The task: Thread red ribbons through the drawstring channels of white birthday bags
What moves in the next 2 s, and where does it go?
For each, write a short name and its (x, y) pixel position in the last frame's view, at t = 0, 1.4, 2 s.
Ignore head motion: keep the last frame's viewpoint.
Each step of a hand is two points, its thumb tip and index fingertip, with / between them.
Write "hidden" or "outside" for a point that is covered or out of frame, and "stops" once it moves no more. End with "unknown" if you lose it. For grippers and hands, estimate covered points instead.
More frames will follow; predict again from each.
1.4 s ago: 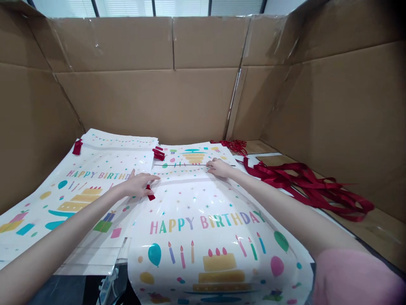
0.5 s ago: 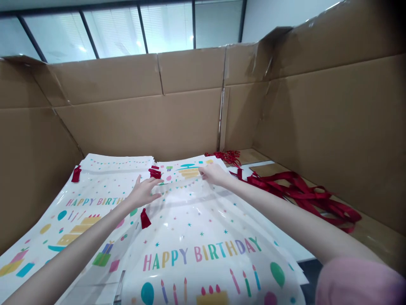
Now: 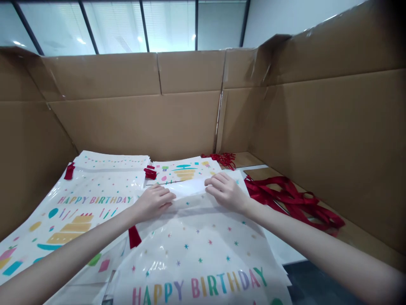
white birthday bag with red drawstring: (198, 267) outside outside
left hand: (170, 201)/(174, 201) (132, 247)/(140, 248) (140, 237)/(148, 237)
right hand: (212, 185)/(210, 193) (242, 223)/(221, 217) (237, 218)/(220, 215)

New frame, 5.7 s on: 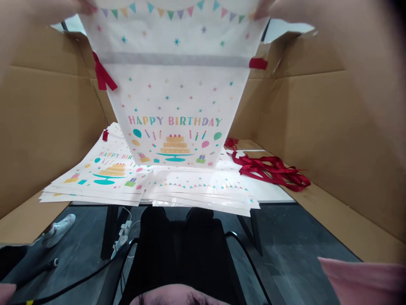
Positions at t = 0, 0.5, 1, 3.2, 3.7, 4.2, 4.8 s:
white birthday bag with red drawstring: hidden hidden (123, 140) (124, 154) stops

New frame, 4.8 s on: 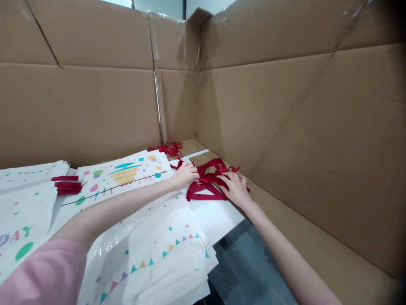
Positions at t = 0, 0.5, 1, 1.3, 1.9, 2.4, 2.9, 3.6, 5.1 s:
red ribbon: (198, 175) (164, 165) (5, 229) (37, 229) (127, 187) (69, 234) (91, 220) (89, 233) (118, 212)
long metal threading rod: (117, 186) (117, 186) (117, 186) (117, 186) (117, 186) (117, 186) (117, 186) (129, 185) (33, 254)
left hand: (199, 179)/(198, 180) (133, 155)/(134, 158) (31, 176)/(38, 182) (9, 221)/(5, 235) outside (47, 245)/(42, 258) (75, 229)/(67, 246) (105, 195)/(100, 197) outside
right hand: (222, 183)/(218, 178) (227, 176)/(223, 175) (164, 164)/(160, 160) (8, 217)/(56, 224) (192, 151)/(200, 152) (64, 228)/(67, 224) (76, 230)/(83, 232) (85, 236)/(98, 238) (113, 202)/(117, 201)

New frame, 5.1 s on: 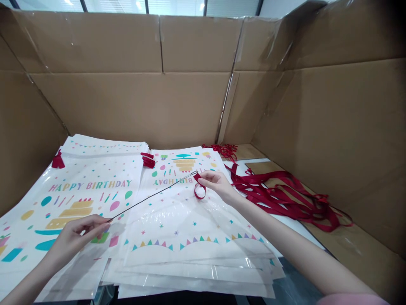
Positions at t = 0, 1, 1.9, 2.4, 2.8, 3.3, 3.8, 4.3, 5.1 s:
red ribbon: (200, 190) (199, 190) (230, 171) (288, 179) (275, 254) (282, 271) (281, 266) (288, 276) (283, 273)
long metal threading rod: (151, 197) (155, 206) (184, 221) (270, 147) outside (343, 299) outside outside outside
white birthday bag: (183, 195) (183, 195) (183, 195) (183, 195) (189, 206) (183, 203) (183, 200) (185, 202) (185, 203)
left hand: (109, 225)/(109, 225) (115, 230)/(114, 239) (170, 236)/(176, 235) (179, 250)/(187, 225) (173, 260)/(182, 227) (240, 236)/(237, 221) (242, 226)/(241, 220) (247, 226)/(245, 225) (251, 233)/(244, 231)
right hand: (199, 180)/(198, 181) (197, 181)/(192, 180) (224, 137)/(226, 145) (261, 138)/(269, 142) (267, 223)/(275, 220) (267, 249)/(273, 241) (268, 240)/(270, 236) (265, 241)/(265, 237) (260, 235)/(259, 237)

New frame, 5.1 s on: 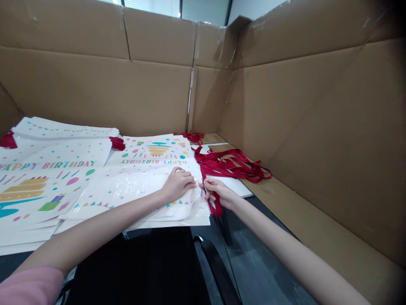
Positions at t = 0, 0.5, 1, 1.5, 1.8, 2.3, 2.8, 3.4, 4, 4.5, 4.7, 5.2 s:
red ribbon: (216, 206) (216, 207) (217, 201) (217, 200) (217, 201) (217, 201) (217, 200) (216, 200) (217, 200) (218, 196) stops
long metal threading rod: (225, 240) (227, 241) (249, 216) (250, 217) (251, 217) (251, 215) (252, 213) (253, 213) (273, 206) (275, 209) (273, 209) (258, 199)
right hand: (201, 182)/(204, 187) (199, 184)/(202, 188) (200, 184)/(210, 185) (196, 187)/(205, 184) (197, 187)/(205, 185) (196, 187)/(204, 185) (196, 188)/(204, 186) (195, 189)/(202, 187) (196, 189)/(203, 187) (200, 183)/(212, 191) (204, 190)/(217, 193) (203, 192)/(213, 193)

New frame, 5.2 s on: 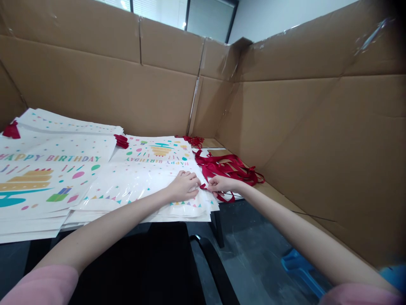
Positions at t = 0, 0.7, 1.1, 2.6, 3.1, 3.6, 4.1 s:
red ribbon: (219, 196) (213, 188) (217, 189) (207, 185) (211, 190) (215, 188) (215, 190)
long metal threading rod: (254, 199) (242, 194) (225, 196) (222, 191) (206, 191) hidden hidden
right hand: (205, 191)/(213, 193) (209, 195)/(219, 193) (225, 198)/(232, 199) (205, 181)/(212, 186) (215, 191)/(221, 193) (220, 195)/(228, 191) (223, 199)/(230, 197)

